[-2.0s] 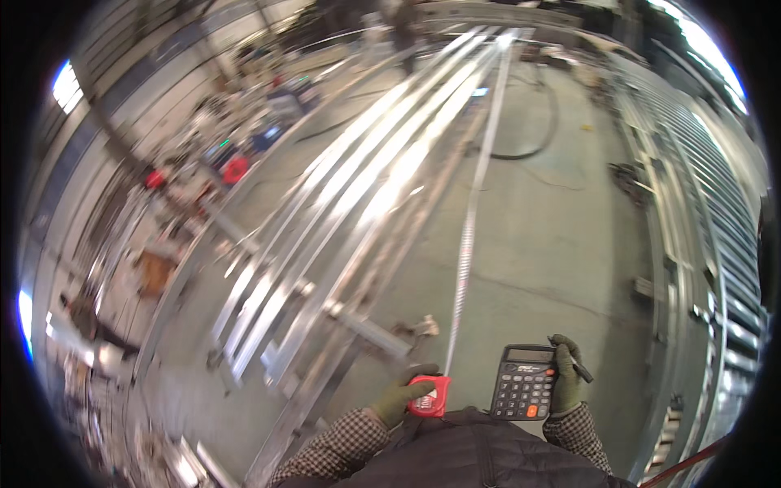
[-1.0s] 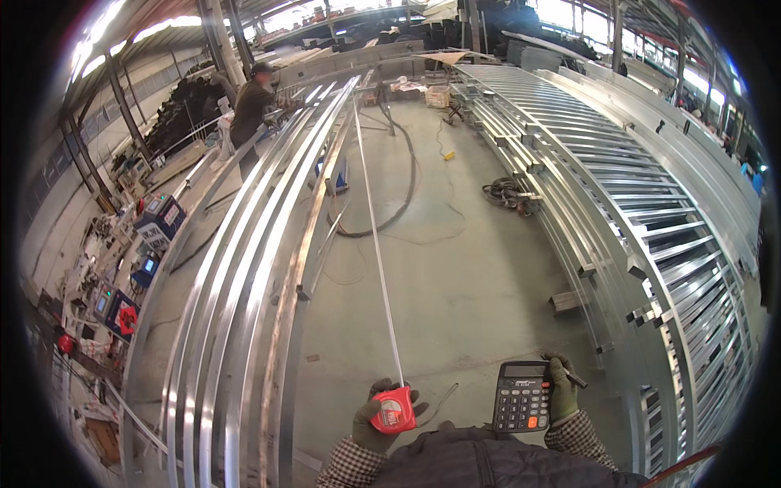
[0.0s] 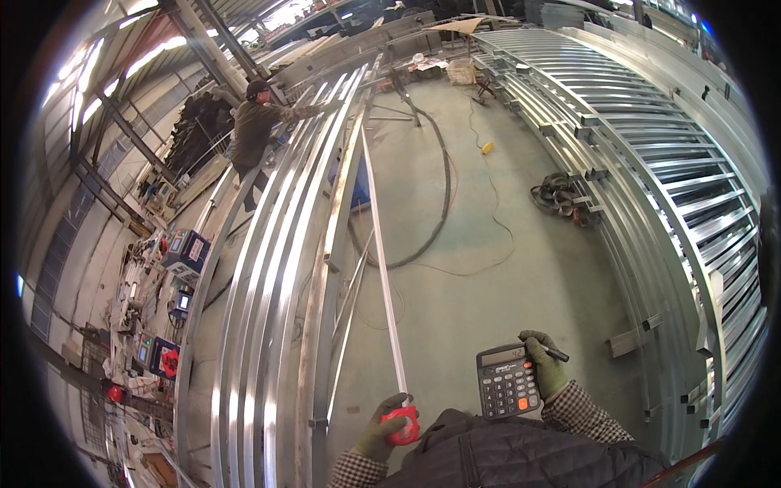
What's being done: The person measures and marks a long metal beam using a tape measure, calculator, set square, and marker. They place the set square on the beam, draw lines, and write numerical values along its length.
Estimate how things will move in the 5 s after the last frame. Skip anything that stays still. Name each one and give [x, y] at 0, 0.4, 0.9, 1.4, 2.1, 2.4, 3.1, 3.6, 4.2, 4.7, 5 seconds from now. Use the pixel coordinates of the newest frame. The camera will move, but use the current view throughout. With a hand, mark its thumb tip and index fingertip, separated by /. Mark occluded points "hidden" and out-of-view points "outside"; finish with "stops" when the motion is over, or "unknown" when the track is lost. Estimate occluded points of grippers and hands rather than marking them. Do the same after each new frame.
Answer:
red tape measure: [402, 425] [408, 347] [400, 278] [399, 225] [415, 137] [425, 120] [432, 94] [427, 70] [423, 58] [418, 53] [415, 51]
black calculator: [508, 381] [500, 313] [476, 240] [460, 174] [463, 117] [466, 107] [457, 81] [458, 64] [445, 57] [438, 48] [437, 49]
black marker pen: [548, 350] [536, 285] [509, 216] [482, 153] [481, 104] [484, 96] [468, 71] [469, 57] [454, 50] [445, 42] [444, 42]
left hand: [403, 420]/[404, 398] [406, 331]/[411, 326] [403, 260]/[408, 264] [399, 211]/[401, 216] [415, 127]/[417, 131] [428, 117]/[431, 116] [430, 89]/[435, 92] [427, 67]/[431, 68] [422, 58]/[423, 58] [418, 52]/[421, 53] [414, 50]/[416, 52]
right hand: [529, 339]/[522, 334] [518, 274]/[514, 274] [495, 208]/[493, 208] [470, 147]/[468, 151] [473, 101]/[472, 103] [477, 93]/[476, 96] [461, 70]/[461, 73] [465, 56]/[465, 58] [449, 49]/[448, 51] [442, 42]/[442, 44] [441, 43]/[440, 45]

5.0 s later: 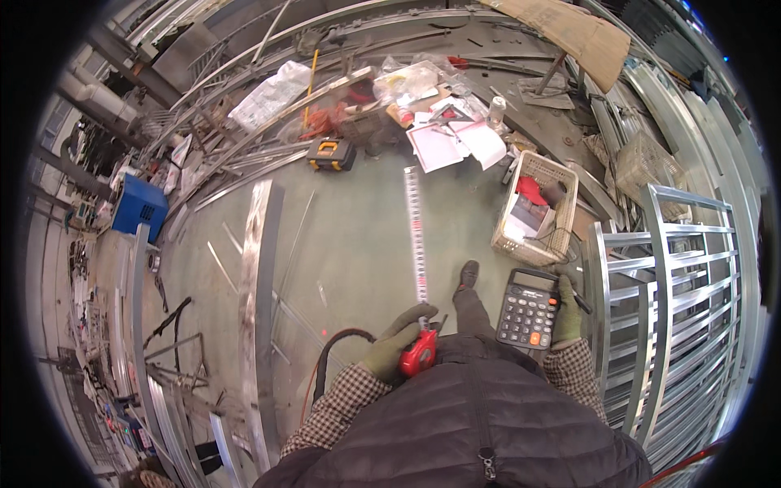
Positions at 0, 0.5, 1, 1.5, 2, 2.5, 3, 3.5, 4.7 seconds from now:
red tape measure: [419, 353] [396, 232] [395, 160] [423, 144] [426, 140] [428, 135] [428, 135] hidden hidden
black calculator: [528, 310] [483, 167] [468, 150] [470, 156] [470, 150] [465, 126] hidden hidden hidden
black marker pen: [577, 296] [524, 153] [492, 141] [489, 152] [491, 148] [484, 128] [415, 125] [345, 199] outside
metal triangular set square: hidden [449, 117] [449, 117] [449, 117] [452, 123] [444, 130] [433, 139] [381, 213] outside
left hand: [417, 325]/[427, 309] [383, 198]/[388, 207] [402, 143]/[401, 156] [432, 140]/[419, 143] [440, 132]/[432, 131] [433, 140]/[428, 148] [428, 132]/[436, 144] [379, 213]/[391, 204] outside
right hand: [561, 277]/[551, 275] [507, 140]/[505, 141] [483, 138]/[484, 137] [485, 152]/[482, 148] [486, 147]/[484, 144] [477, 129]/[475, 124] [405, 133]/[401, 136] [338, 217]/[325, 219] outside

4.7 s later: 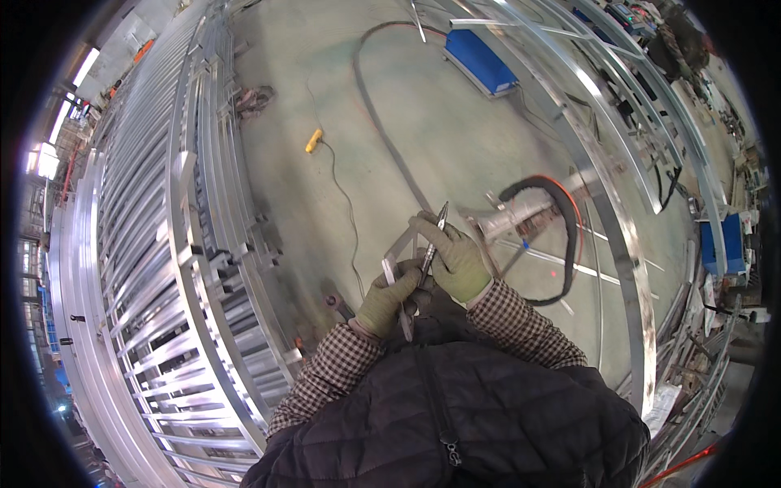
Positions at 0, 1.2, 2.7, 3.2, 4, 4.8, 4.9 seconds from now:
black marker pen: [434, 239] [360, 32] outside outside outside outside outside
metal triangular set square: [405, 268] [337, 29] outside outside outside outside outside
long silver metal beam: [628, 98] [628, 98] [628, 98] outside outside outside outside
left hand: [415, 272]/[424, 266] [341, 42]/[343, 47] outside outside outside outside outside
right hand: [435, 257]/[412, 220] [346, 38]/[347, 39] outside outside outside stops

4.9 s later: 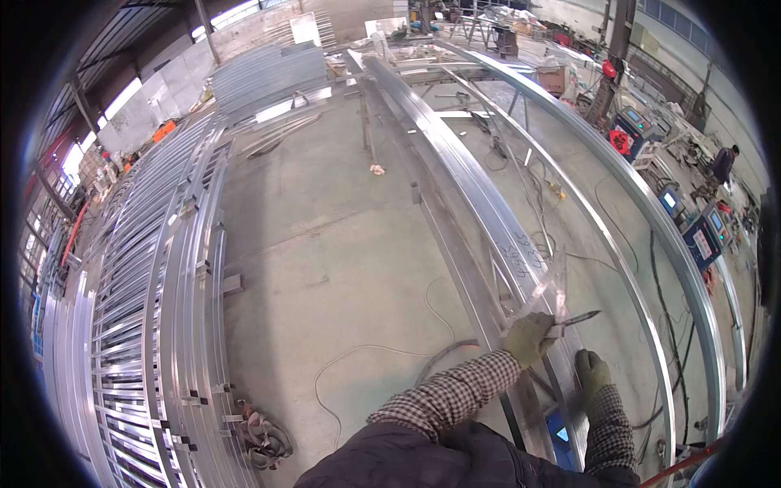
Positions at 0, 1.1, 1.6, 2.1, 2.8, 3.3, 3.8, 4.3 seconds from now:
black marker pen: [576, 320] [406, 248] [345, 194] [319, 144] [315, 113] [307, 94] [334, 81] [366, 76]
metal triangular set square: [545, 299] [392, 258] [334, 205] [303, 156] [300, 116] [294, 101] [319, 75] [336, 57]
long silver metal beam: [494, 204] [398, 81] stops
left hand: [550, 339]/[549, 319] [391, 272]/[395, 278] [334, 213]/[338, 220] [309, 157]/[312, 163] [304, 118]/[306, 120] [300, 99]/[301, 100] [317, 76]/[320, 79] [337, 55]/[342, 59]
right hand: [581, 351]/[580, 358] [398, 268]/[397, 249] [335, 202]/[338, 201] [316, 152]/[308, 146] [309, 121]/[309, 118] [302, 98]/[303, 94] [330, 80]/[336, 79] [365, 77]/[368, 75]

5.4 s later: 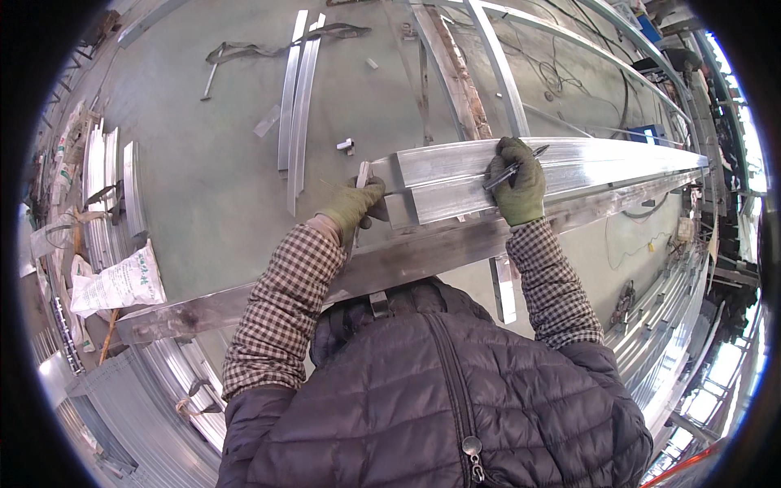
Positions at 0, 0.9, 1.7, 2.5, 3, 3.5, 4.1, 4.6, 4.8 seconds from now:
black marker pen: [515, 168] [514, 158] [499, 163] [515, 140] [548, 135] [554, 213] [547, 360] [565, 342] [566, 349]
metal triangular set square: [370, 195] [377, 204] [361, 203] [319, 204] [317, 188] [299, 143] [447, 116] [567, 113] [604, 117]
long silver metal beam: [574, 150] [565, 154] [558, 157] [625, 154] [633, 153] [684, 148] stops
left hand: [385, 182]/[382, 186] [392, 197]/[386, 207] [375, 204]/[372, 207] [338, 182]/[331, 187] [342, 173]/[332, 174] [339, 156]/[319, 142] [463, 135]/[437, 116] [573, 126]/[559, 107] [607, 132]/[596, 113]
right hand: [493, 160]/[503, 151] [489, 153]/[499, 139] [480, 157]/[487, 143] [506, 145]/[510, 133] [541, 135]/[546, 131] [544, 218]/[552, 204] [545, 358]/[545, 356] [565, 340]/[563, 341] [564, 347]/[564, 349]

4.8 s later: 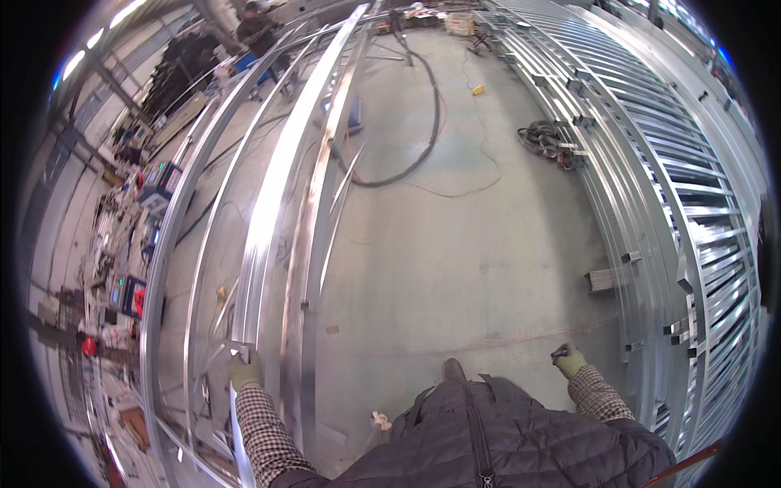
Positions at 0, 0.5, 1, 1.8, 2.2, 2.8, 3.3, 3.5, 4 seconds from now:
black marker pen: [559, 353] [547, 305] [511, 173] [491, 123] [466, 83] [448, 73] [392, 35] [361, 31] [353, 51]
metal triangular set square: [238, 350] [256, 228] [271, 159] [310, 83] [321, 66] [322, 71] [336, 59] [354, 49] [371, 54]
left hand: [251, 350]/[239, 354] [272, 226]/[256, 233] [287, 156]/[272, 164] [327, 83]/[309, 87] [341, 68]/[320, 68] [343, 72]/[323, 73] [347, 57]/[337, 59] [358, 47]/[353, 51] [378, 52]/[375, 56]
right hand: [553, 360]/[559, 353] [537, 302]/[543, 303] [503, 176]/[508, 176] [485, 122]/[493, 125] [459, 85]/[464, 85] [442, 74]/[448, 76] [387, 39]/[388, 39] [358, 35]/[357, 34] [358, 55]/[354, 55]

